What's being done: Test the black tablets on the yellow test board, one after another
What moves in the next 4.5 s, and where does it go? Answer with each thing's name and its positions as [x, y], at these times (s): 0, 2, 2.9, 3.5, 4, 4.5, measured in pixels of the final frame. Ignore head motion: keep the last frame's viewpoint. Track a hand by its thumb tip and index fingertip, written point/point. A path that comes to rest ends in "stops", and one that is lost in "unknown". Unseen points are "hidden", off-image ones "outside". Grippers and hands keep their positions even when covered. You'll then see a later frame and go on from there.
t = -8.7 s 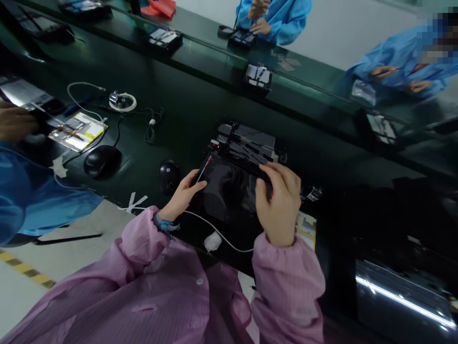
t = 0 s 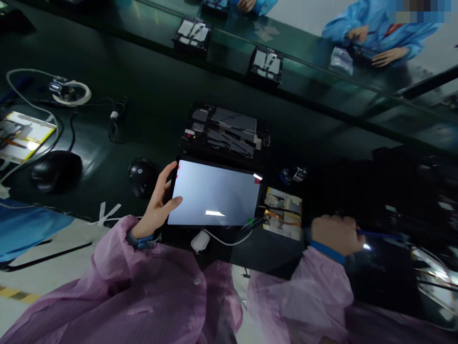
clear protective film: hidden [227, 227] [230, 189] [228, 185] [223, 186] [223, 187]
left hand: [183, 195]/[173, 163] [179, 180]/[174, 161] [170, 172]/[177, 159] [170, 173]/[177, 159] [168, 171]/[177, 159] [181, 180]/[178, 159]
right hand: [362, 224]/[352, 225] [234, 238]/[229, 241] [211, 169]/[204, 170] [201, 156]/[191, 153] [198, 153]/[189, 154] [189, 153]/[185, 155]

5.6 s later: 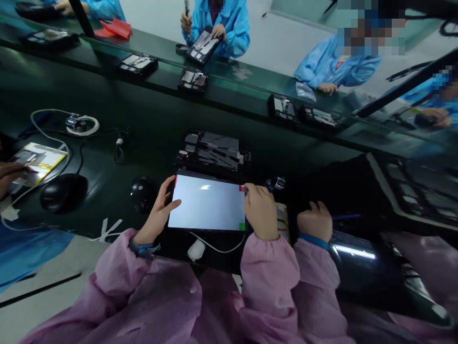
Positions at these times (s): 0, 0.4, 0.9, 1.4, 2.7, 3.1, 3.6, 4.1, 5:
left hand: [181, 199]/[172, 176] [180, 200]/[173, 176] [181, 197]/[173, 177] [180, 196]/[176, 181] [178, 196]/[175, 179] [171, 189]/[173, 183] stops
right hand: [265, 197]/[257, 196] [266, 195]/[256, 188] [213, 196]/[204, 185] [192, 212]/[192, 199] [353, 209]/[358, 188] [280, 224]/[279, 210] [231, 237]/[229, 224] [216, 240]/[214, 226] [329, 194]/[297, 192]

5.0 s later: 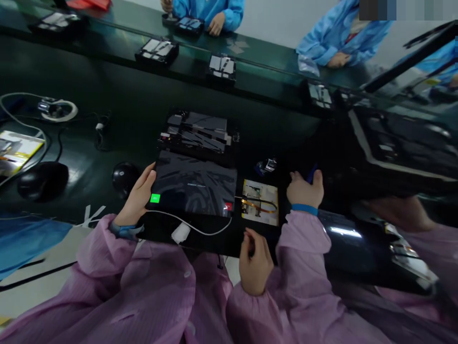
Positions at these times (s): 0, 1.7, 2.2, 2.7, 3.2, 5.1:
black tablet: [192, 185] hidden [186, 186] [183, 186] [181, 186] [194, 189]
small black USB plug: [250, 247] [248, 281] [242, 219] [245, 209] [245, 201] [243, 198]
right hand: [323, 172]/[289, 172] [243, 263]/[232, 262] [247, 219]/[237, 232] [249, 215]/[243, 206] [249, 205]/[243, 198] [244, 199]/[241, 196]

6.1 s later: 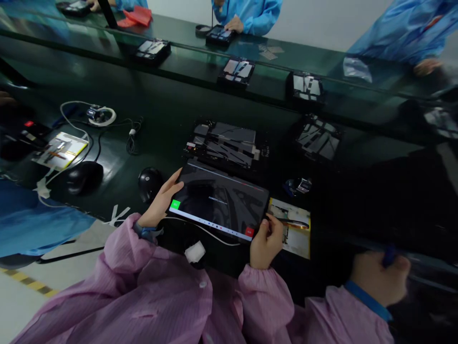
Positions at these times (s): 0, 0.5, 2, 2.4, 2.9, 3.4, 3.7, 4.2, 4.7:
right hand: [266, 220]/[265, 214] [281, 222]/[274, 215] [229, 257]/[229, 245] [231, 247]/[238, 232] [219, 245]/[225, 230] [212, 240]/[218, 224] stops

